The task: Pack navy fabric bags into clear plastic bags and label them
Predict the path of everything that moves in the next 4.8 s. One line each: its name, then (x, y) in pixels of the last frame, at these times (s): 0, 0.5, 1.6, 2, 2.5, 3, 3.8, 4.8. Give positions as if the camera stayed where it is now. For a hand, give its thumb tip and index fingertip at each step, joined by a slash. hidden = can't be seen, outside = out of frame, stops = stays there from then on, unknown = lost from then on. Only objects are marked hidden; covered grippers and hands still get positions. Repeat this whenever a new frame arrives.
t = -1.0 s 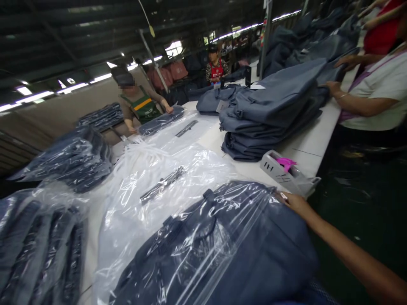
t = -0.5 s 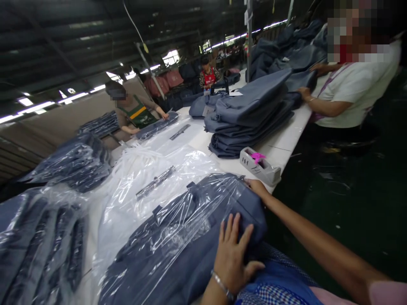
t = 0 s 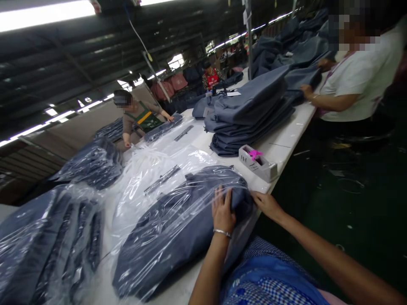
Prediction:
folded navy fabric bag: (181, 227) (191, 216) (189, 220) (177, 215) (163, 201) (168, 205) (182, 217) (184, 210)
clear plastic bag: (178, 222) (189, 211) (189, 218) (176, 213) (163, 201) (168, 205) (182, 217) (194, 216)
left hand: (231, 213)/(233, 190) (209, 237)/(206, 221) (205, 257)/(195, 235) (172, 233)/(171, 214) (157, 204)/(153, 194) (162, 209)/(159, 195) (184, 245)/(187, 222) (212, 221)/(212, 205)
right hand: (253, 196)/(248, 198) (237, 230)/(234, 233) (216, 230)/(213, 232) (194, 223)/(187, 214) unknown

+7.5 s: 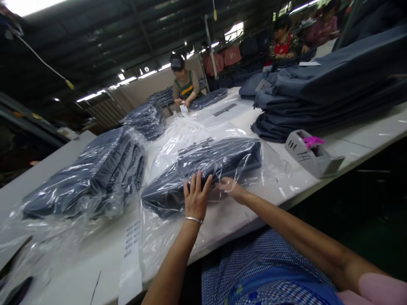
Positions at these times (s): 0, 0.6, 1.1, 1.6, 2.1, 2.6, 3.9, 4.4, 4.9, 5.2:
clear plastic bag: (207, 182) (202, 175) (207, 192) (206, 195) (205, 192) (207, 193) (206, 189) (207, 190) (203, 195) (203, 194)
left hand: (203, 191)/(210, 175) (192, 178)/(195, 158) (200, 202)/(208, 188) (212, 215)/(219, 200) (166, 247)/(179, 229) (166, 192)/(165, 181) (212, 237)/(212, 224) (180, 250)/(184, 239) (161, 260)/(172, 243) unknown
right hand: (214, 184)/(213, 185) (223, 193)/(219, 193) (253, 220)/(242, 219) (228, 203)/(216, 190) (260, 198)/(245, 196) (232, 163)/(227, 154) (248, 214)/(238, 212) (263, 210)/(255, 203) (274, 191)/(267, 184) (282, 182)/(273, 176)

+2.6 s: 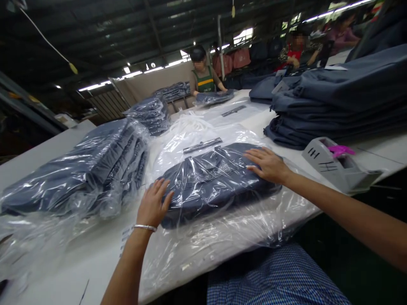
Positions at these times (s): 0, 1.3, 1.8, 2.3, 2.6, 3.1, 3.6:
clear plastic bag: (220, 199) (221, 195) (221, 196) (216, 202) (218, 201) (223, 200) (233, 207)
left hand: (172, 194)/(171, 181) (224, 253)/(225, 237) (184, 264)/(189, 250) (160, 273)/(174, 254) unknown
right hand: (249, 167)/(244, 156) (266, 228)/(254, 225) (282, 224)/(273, 215) (294, 202)/(285, 193) (306, 194)/(298, 186) (327, 183)/(317, 169) (338, 191)/(338, 170)

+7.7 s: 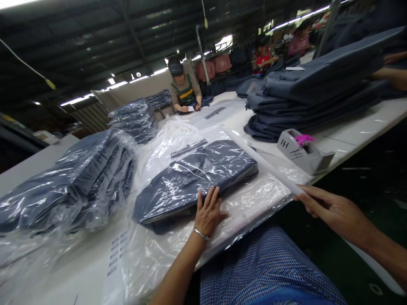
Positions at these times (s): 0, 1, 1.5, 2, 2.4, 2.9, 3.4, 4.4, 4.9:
clear plastic bag: (203, 200) (209, 197) (217, 197) (213, 190) (206, 193) (203, 197) (196, 192) (196, 192) (196, 198)
long white foam strip: (305, 197) (287, 227) (238, 207) (216, 188) hidden hidden hidden hidden hidden
left hand: (225, 210)/(222, 200) (214, 199)/(216, 196) (215, 186)/(213, 171) (215, 191)/(215, 193) (221, 211)/(221, 216) (219, 217)/(222, 215) (185, 197)/(182, 185) (187, 221)/(178, 205) (187, 220)/(179, 205)
right hand: (298, 197)/(291, 190) (323, 233)/(308, 227) (222, 212)/(217, 204) (203, 200)/(202, 203) (208, 201)/(207, 203) (220, 211)/(213, 207) (211, 193)/(205, 180) (251, 202)/(241, 188) (254, 221)/(241, 218)

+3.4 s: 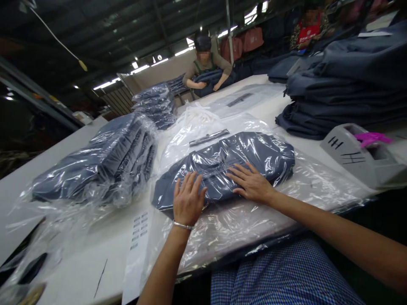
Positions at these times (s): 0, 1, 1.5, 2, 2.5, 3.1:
clear plastic bag: (229, 190) (229, 190) (226, 201) (220, 194) (225, 174) (231, 173)
left hand: (206, 193)/(203, 179) (205, 215)/(196, 198) (205, 215)/(197, 198) (204, 215)/(198, 198) (196, 215)/(193, 200) (163, 218)/(167, 213)
right hand: (234, 192)/(227, 176) (281, 208)/(271, 191) (286, 232)/(270, 227) (270, 205)/(256, 204) (236, 174)/(237, 175) (236, 174)/(238, 176)

